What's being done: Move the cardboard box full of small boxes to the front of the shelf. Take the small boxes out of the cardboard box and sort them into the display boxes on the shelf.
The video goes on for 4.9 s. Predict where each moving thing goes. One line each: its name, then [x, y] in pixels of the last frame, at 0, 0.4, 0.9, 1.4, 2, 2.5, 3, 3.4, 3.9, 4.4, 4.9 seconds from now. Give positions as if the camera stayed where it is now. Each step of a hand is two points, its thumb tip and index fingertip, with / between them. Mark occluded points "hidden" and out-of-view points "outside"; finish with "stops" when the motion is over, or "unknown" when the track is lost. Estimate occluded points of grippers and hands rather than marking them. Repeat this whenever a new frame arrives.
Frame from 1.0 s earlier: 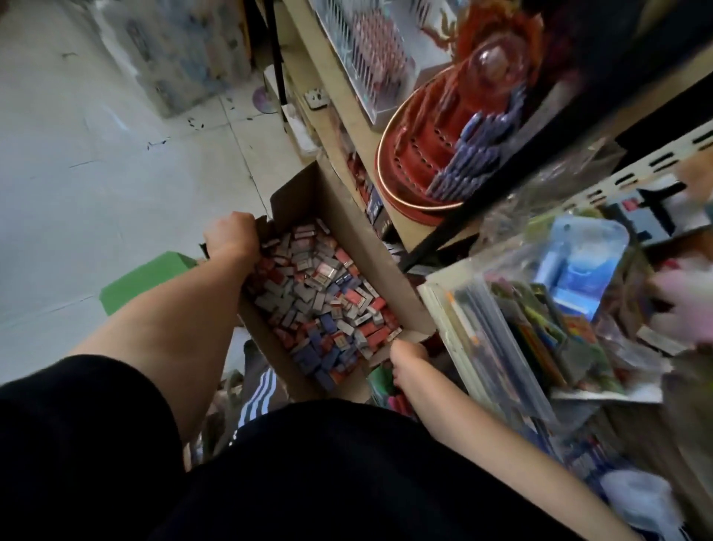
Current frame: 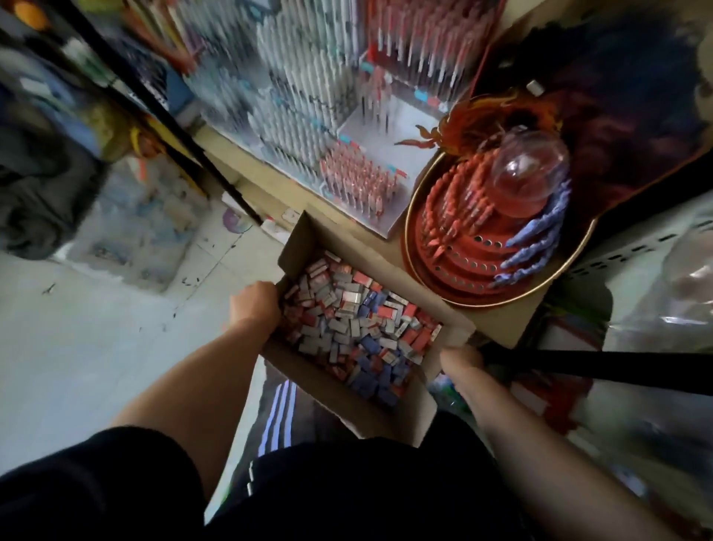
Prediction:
open brown cardboard box: [362, 329] [349, 346] [351, 364] [369, 359] [378, 353] [386, 355] stops
left hand: [267, 303]/[267, 300] [268, 307]/[269, 303] [302, 338]/[298, 338] [333, 339]/[327, 338] [340, 347]/[338, 343] [353, 355]/[352, 361] [374, 345]/[373, 345] [377, 343]/[376, 333] [381, 345]/[388, 324] [380, 348]/[385, 331] [384, 351]/[383, 348]
right hand: [445, 349]/[447, 355] [431, 360]/[434, 374] [411, 387]/[409, 389] [418, 371]/[426, 370] [407, 381]/[411, 383] [391, 388]/[392, 392] [392, 365]/[397, 366] [397, 364]/[419, 356] [394, 357]/[417, 346] [392, 354]/[412, 350] [385, 357]/[394, 352]

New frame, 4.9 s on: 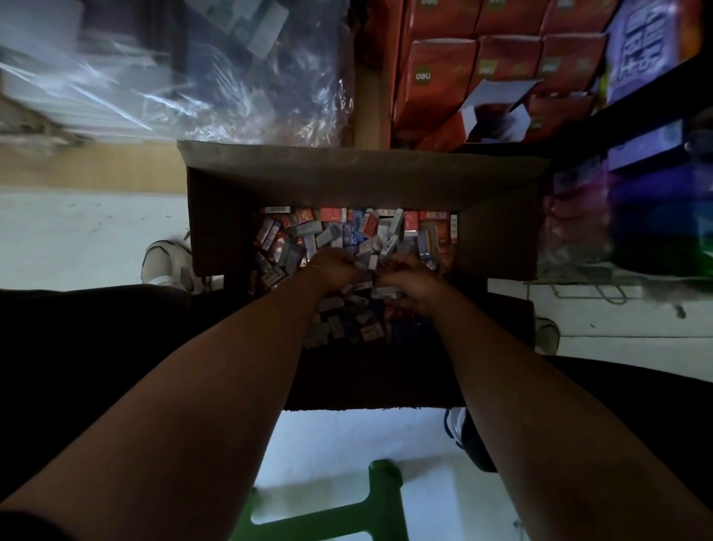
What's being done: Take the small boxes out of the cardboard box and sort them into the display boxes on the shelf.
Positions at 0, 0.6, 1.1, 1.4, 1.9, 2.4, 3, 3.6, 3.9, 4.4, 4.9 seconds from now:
left hand: [364, 271]/[358, 268] [372, 246]/[385, 258] unknown
right hand: [373, 283]/[382, 260] [387, 271]/[385, 224] unknown

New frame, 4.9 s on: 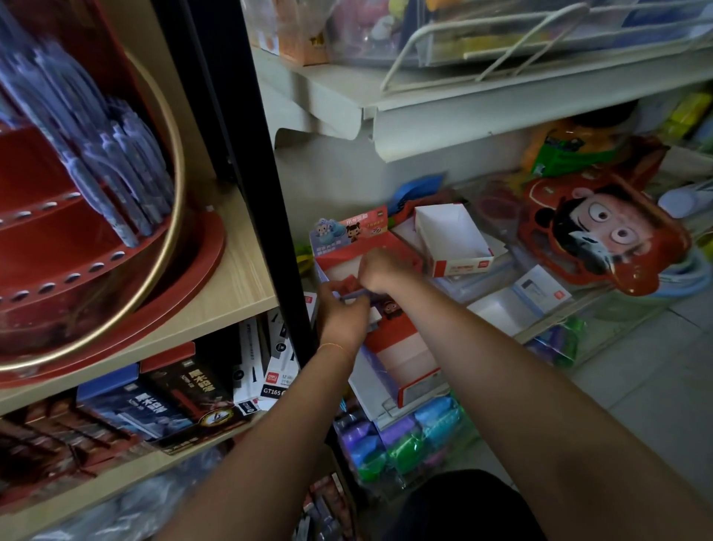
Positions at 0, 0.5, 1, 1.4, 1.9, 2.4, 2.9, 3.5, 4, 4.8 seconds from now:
handful of small white and red boxes: [370, 313] [369, 303] [367, 324] [404, 327] [421, 323] [437, 320] [452, 317] [458, 323] [454, 316] [448, 306]
small white box: hidden hidden [366, 319] [459, 268] [510, 318] hidden hidden hidden hidden hidden
small white box: hidden hidden hidden hidden hidden hidden [442, 306] [502, 275] [488, 318] hidden
small white box with red edge: hidden hidden hidden hidden hidden hidden [466, 315] [465, 316] [461, 308] [455, 296]
left hand: [363, 293]/[349, 286] [353, 277]/[382, 282] [365, 291]/[406, 301] [404, 291]/[422, 305] [476, 309]/[470, 307] [450, 306]/[447, 309] [462, 277]/[491, 291] [460, 264]/[487, 298] [453, 316]/[461, 322] [456, 275]/[476, 283]
right hand: [365, 270]/[371, 280] [366, 258]/[363, 273] [369, 341]/[363, 317] [446, 293]/[460, 255] [507, 311]/[515, 302] [501, 321]/[497, 325] [474, 291]/[465, 306] [507, 263]/[516, 264] [489, 314]/[501, 303] [483, 289]/[479, 297]

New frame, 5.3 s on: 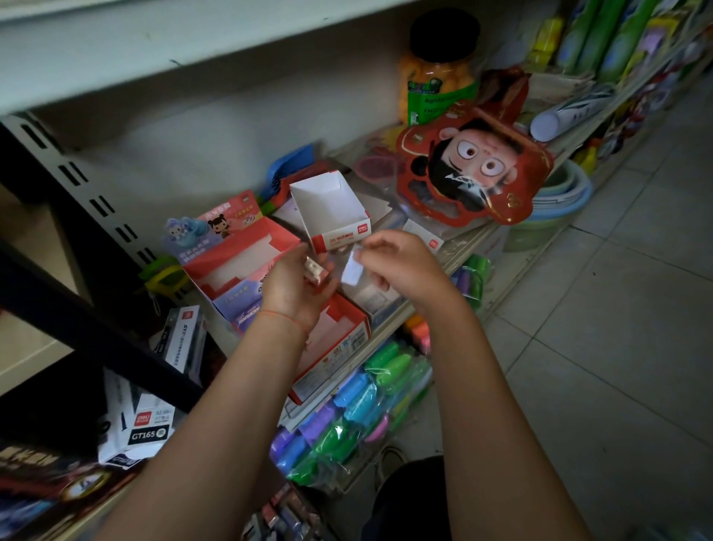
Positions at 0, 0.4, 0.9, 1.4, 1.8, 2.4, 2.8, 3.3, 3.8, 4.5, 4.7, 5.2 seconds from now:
small white box: [353, 267] [373, 269] hidden hidden hidden hidden hidden hidden hidden hidden hidden hidden
small white box with red edge: [315, 271] [317, 276] [318, 282] [320, 289] [328, 263] [337, 223] hidden hidden hidden hidden hidden hidden
white display box with red label: [330, 211] [330, 211] [330, 211] [330, 211] [330, 211] [319, 205] [311, 205] [323, 199] [260, 288] stops
left hand: [312, 250]/[319, 246] [340, 280]/[342, 289] [336, 285]/[339, 296] [308, 240]/[337, 265] [275, 252]/[303, 261] [312, 245]/[315, 244] [312, 252]/[318, 249] [303, 243]/[312, 227] outside outside outside outside
right hand: [357, 254]/[355, 253] [378, 270]/[360, 254] [368, 279]/[369, 273] [366, 250]/[355, 255] [322, 263]/[331, 258] [342, 227]/[336, 214] [335, 225]/[321, 227] [330, 208]/[321, 214] outside outside outside outside

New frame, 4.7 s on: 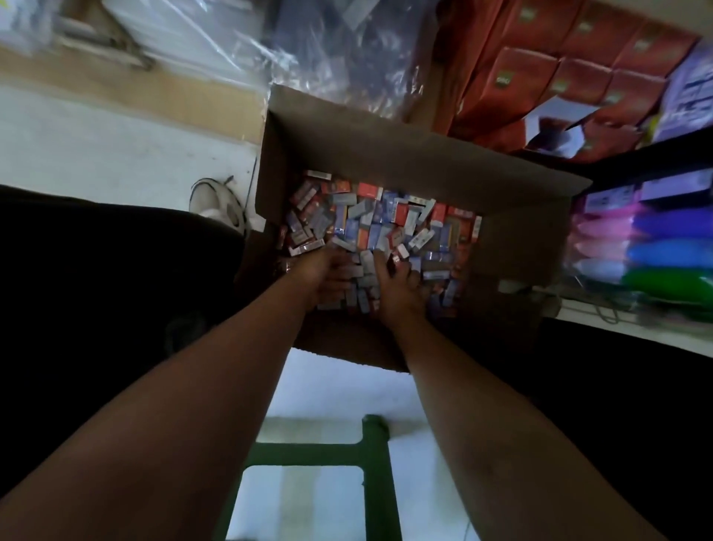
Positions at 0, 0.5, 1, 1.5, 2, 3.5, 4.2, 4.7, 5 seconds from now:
handful of small blue and red boxes: hidden hidden hidden [362, 242] [358, 260] [346, 270] outside hidden hidden
small blue box: hidden hidden hidden hidden hidden [408, 252] outside hidden hidden
left hand: [343, 251]/[354, 263] [328, 237]/[345, 244] [335, 241]/[353, 248] [350, 205]/[390, 216] [367, 223]/[383, 235] [353, 237]/[366, 248] outside unknown
right hand: [368, 307]/[377, 252] [389, 299]/[390, 259] [389, 284]/[405, 268] [367, 244]/[352, 214] [417, 293]/[424, 259] [388, 274]/[391, 243] outside unknown

